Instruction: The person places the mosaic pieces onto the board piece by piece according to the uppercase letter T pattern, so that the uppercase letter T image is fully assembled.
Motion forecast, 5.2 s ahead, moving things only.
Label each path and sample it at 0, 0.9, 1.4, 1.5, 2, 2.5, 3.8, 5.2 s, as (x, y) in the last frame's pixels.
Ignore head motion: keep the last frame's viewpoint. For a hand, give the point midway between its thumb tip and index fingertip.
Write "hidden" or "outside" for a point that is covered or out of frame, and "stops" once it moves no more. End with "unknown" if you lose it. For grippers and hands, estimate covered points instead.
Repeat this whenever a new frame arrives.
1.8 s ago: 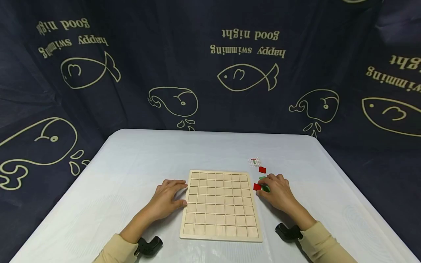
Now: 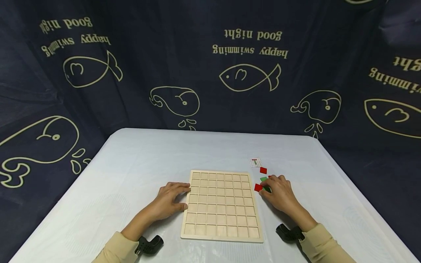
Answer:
red square mosaic tile: (259, 188) (250, 186) (241, 185) (240, 185) (234, 185) (229, 185) (217, 183) (214, 183)
right hand: (262, 190) (253, 188) (245, 187) (243, 187) (237, 187) (232, 187) (219, 185) (215, 186)

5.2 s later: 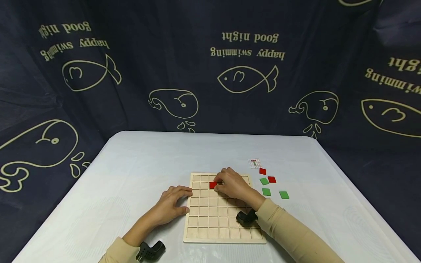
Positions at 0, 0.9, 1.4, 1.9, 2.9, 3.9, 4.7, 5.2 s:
right hand: (215, 187) (215, 187) (224, 181) (234, 178) (256, 172) (265, 171) stops

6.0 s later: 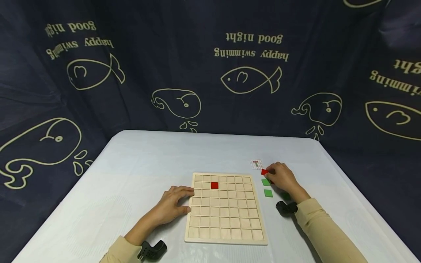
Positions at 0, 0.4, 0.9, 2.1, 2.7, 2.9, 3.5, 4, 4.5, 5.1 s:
red square mosaic tile: (264, 172) (265, 172) (264, 171) (247, 174) (240, 177) (237, 178) (230, 178) (227, 179) (225, 181) (224, 184)
right hand: (268, 173) (268, 173) (267, 172) (249, 176) (243, 179) (240, 180) (233, 180) (229, 181) (227, 183) (225, 186)

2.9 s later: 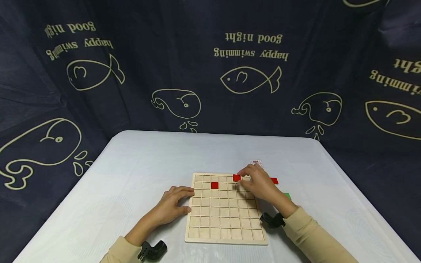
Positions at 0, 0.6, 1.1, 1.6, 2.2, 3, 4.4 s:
red square mosaic tile: (237, 178) (230, 178) (227, 179) (225, 181) (224, 184) stops
right hand: (239, 180) (233, 180) (229, 181) (227, 183) (225, 186) stops

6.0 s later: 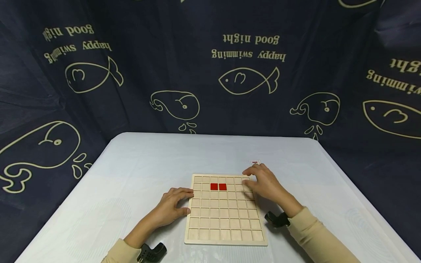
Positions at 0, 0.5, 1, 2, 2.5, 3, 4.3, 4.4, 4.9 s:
right hand: (244, 179) (251, 179) (257, 176) (268, 176) (272, 179) (274, 182) stops

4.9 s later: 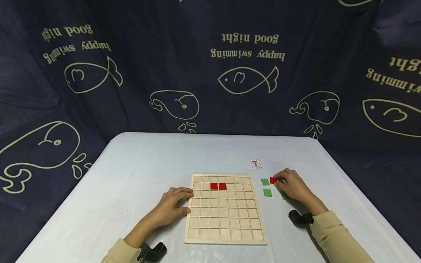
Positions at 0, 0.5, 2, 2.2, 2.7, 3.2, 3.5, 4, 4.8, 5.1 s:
red square mosaic tile: (273, 180) (274, 180) (257, 179) (255, 179) (248, 180) (243, 180) (239, 180) (236, 181) (233, 185) (232, 186)
right hand: (276, 182) (277, 181) (260, 182) (257, 181) (250, 182) (245, 182) (241, 182) (238, 183) (234, 186) (233, 187)

